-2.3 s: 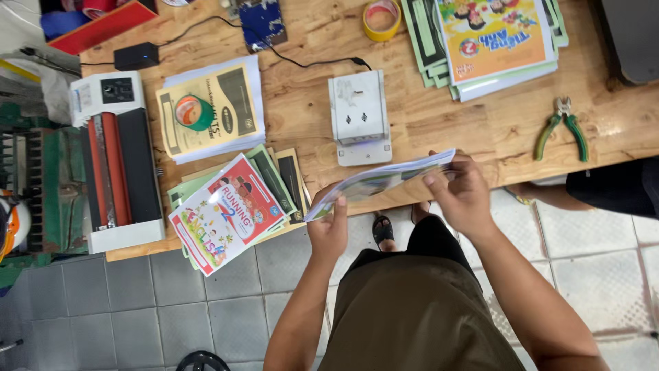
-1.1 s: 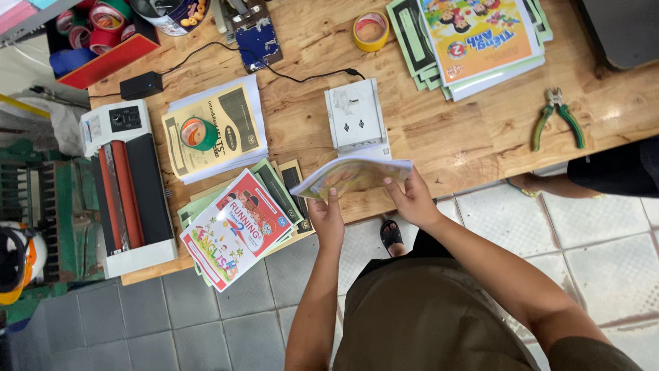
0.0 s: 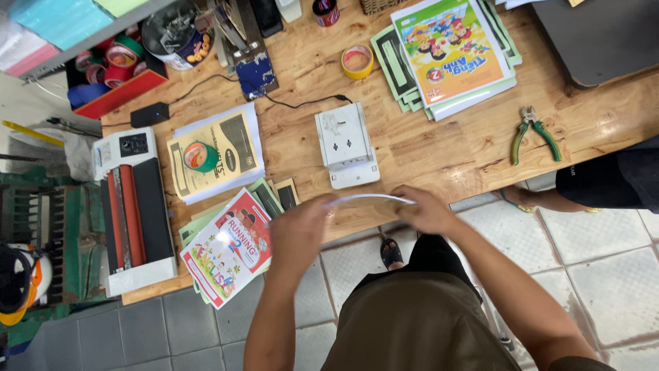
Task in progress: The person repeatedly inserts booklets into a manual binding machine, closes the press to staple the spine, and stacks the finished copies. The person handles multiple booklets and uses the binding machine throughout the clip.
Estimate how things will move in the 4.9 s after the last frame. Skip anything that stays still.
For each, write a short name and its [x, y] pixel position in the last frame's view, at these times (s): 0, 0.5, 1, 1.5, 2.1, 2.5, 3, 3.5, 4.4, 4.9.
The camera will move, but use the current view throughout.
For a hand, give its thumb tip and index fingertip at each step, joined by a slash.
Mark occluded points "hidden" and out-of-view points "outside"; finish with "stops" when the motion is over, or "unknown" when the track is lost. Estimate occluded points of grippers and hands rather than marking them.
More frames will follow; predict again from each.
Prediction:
yellow-green Tiếng Anh 2 booklet: [366, 199] [352, 188] [329, 190] [314, 211] [315, 206] [347, 181] [347, 196] [353, 179] [348, 178] [351, 190]
left hand: [326, 212]/[329, 201] [313, 209]/[306, 202] [369, 234]/[315, 210] [369, 226]/[305, 206] [306, 216]/[273, 207] [326, 203]/[317, 195] [333, 193]/[312, 171] [338, 188]/[322, 167] [323, 201]/[314, 194] [349, 201]/[335, 177]
right hand: [398, 213]/[392, 197] [401, 187]/[401, 181] [369, 230]/[355, 207] [305, 226]/[280, 192] [354, 191]/[342, 187] [371, 187]/[371, 178] [369, 187]/[362, 182] [373, 174]/[369, 171] [367, 186]/[368, 179] [369, 192]/[364, 185]

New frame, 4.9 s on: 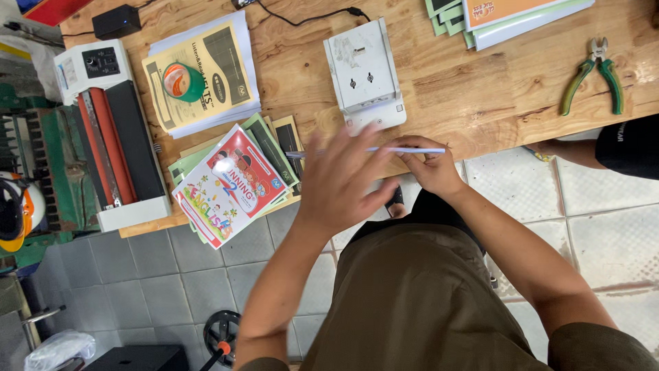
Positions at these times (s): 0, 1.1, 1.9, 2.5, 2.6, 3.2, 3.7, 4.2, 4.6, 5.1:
yellow-green Tiếng Anh 2 booklet: [379, 150] [382, 138] [368, 148] [377, 143] [379, 139] [377, 120] [370, 96] [397, 95] [409, 79] [409, 78]
left hand: [388, 178]/[377, 152] [334, 162]/[317, 145] [320, 170]/[315, 163] [325, 164]/[321, 157] [324, 162]/[321, 156] [328, 127]/[328, 126] [325, 108]/[325, 112] [347, 111]/[340, 110] [355, 95]/[319, 85] [355, 93]/[323, 87]
right hand: [401, 154]/[396, 144] [443, 137]/[447, 118] [428, 143]/[448, 112] [438, 134]/[436, 124] [440, 135]/[440, 121] [422, 91]/[423, 94] [416, 64]/[417, 68] [447, 65]/[443, 65] [457, 49]/[455, 50] [458, 46]/[456, 46]

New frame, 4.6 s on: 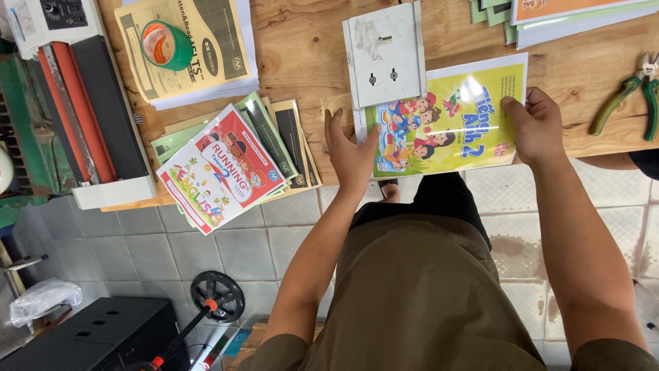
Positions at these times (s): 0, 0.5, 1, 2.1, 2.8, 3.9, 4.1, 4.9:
yellow-green Tiếng Anh 2 booklet: [443, 117] [442, 117] [440, 128] [449, 122] [368, 158] [349, 164] [272, 189] [221, 177]
left hand: [380, 127]/[339, 109] [380, 123]/[342, 108] [370, 139]/[351, 129] [363, 133]/[352, 123] [309, 185]/[311, 179] [277, 193]/[273, 179] [212, 230]/[211, 216] [428, 141]/[428, 117]
right hand: [503, 92]/[500, 92] [505, 89]/[502, 87] [499, 101]/[495, 99] [499, 98]/[495, 94] [406, 164]/[407, 156] [375, 165]/[374, 161] [306, 192]/[307, 185] [579, 53]/[593, 37]

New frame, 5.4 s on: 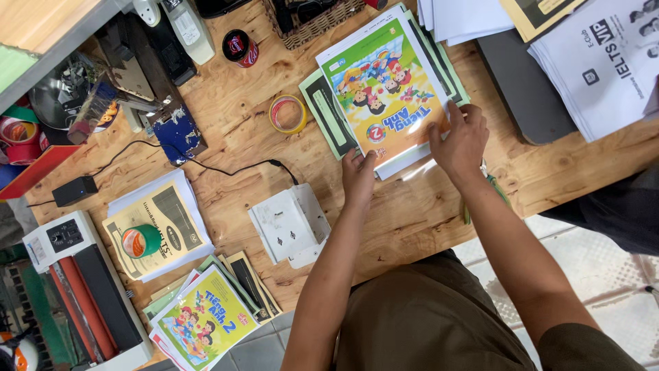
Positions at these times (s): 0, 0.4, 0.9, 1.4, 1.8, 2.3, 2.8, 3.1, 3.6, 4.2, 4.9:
orange Tiếng Anh 2 booklet: [387, 93] [396, 81] [399, 114] [390, 202] [368, 360] [314, 303] [302, 300] [298, 306] [291, 317] [307, 316] [300, 321]
left hand: [372, 145]/[354, 144] [385, 125]/[380, 122] [396, 158]/[397, 158] [383, 253]/[369, 231] [307, 331]/[299, 320] [272, 339]/[262, 331] [266, 348]/[258, 344] outside/[249, 358] outside/[263, 357] [267, 336]/[262, 329] outside/[247, 370]
right hand: [429, 119]/[448, 94] [450, 91]/[458, 84] [453, 151]/[466, 146] [444, 231]/[443, 217] outside [352, 321]/[355, 313] [341, 322]/[342, 316] [332, 348]/[327, 328] [316, 331]/[309, 328] [359, 367]/[343, 319] [329, 347]/[333, 327]

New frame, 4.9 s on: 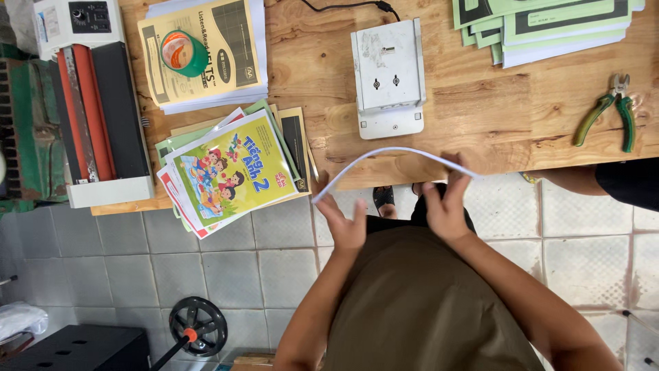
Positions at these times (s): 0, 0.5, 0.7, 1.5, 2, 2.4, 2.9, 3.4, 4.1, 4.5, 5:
orange Tiếng Anh 2 booklet: [394, 151] [381, 153] [356, 186] [397, 157] [381, 170] [414, 183] [414, 175] [403, 150] [389, 159] stops
left hand: [365, 200]/[320, 180] [402, 196]/[336, 172] [404, 197]/[331, 176] [347, 176]/[344, 168] [351, 173]/[340, 159] [414, 220]/[425, 165] [355, 182]/[355, 171] [342, 171]/[328, 156] [335, 177]/[330, 167] stops
right hand: [429, 185]/[451, 157] [412, 161]/[406, 142] [351, 208]/[324, 156] [419, 162]/[419, 152] [408, 173]/[407, 161] [410, 184]/[405, 170] [459, 183]/[460, 165] [465, 158]/[474, 143] [457, 161]/[488, 130] [458, 158]/[485, 127] [464, 156]/[476, 131]

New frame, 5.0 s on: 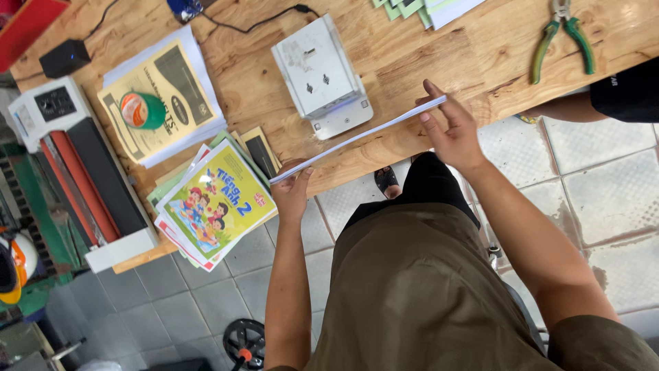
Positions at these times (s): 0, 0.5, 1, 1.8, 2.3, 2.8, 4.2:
orange Tiếng Anh 2 booklet: [358, 137] [357, 148] [346, 110] [367, 109] [377, 83] stops
left hand: [312, 169]/[306, 164] [311, 170]/[310, 170] [300, 130]/[302, 134] [319, 129]/[318, 130] [324, 110]/[289, 108] [325, 108]/[302, 113] [320, 121]/[306, 106]
right hand: [422, 115]/[427, 86] [409, 118]/[408, 122] [388, 68]/[387, 74] [413, 67]/[411, 69] [424, 38]/[419, 38] stops

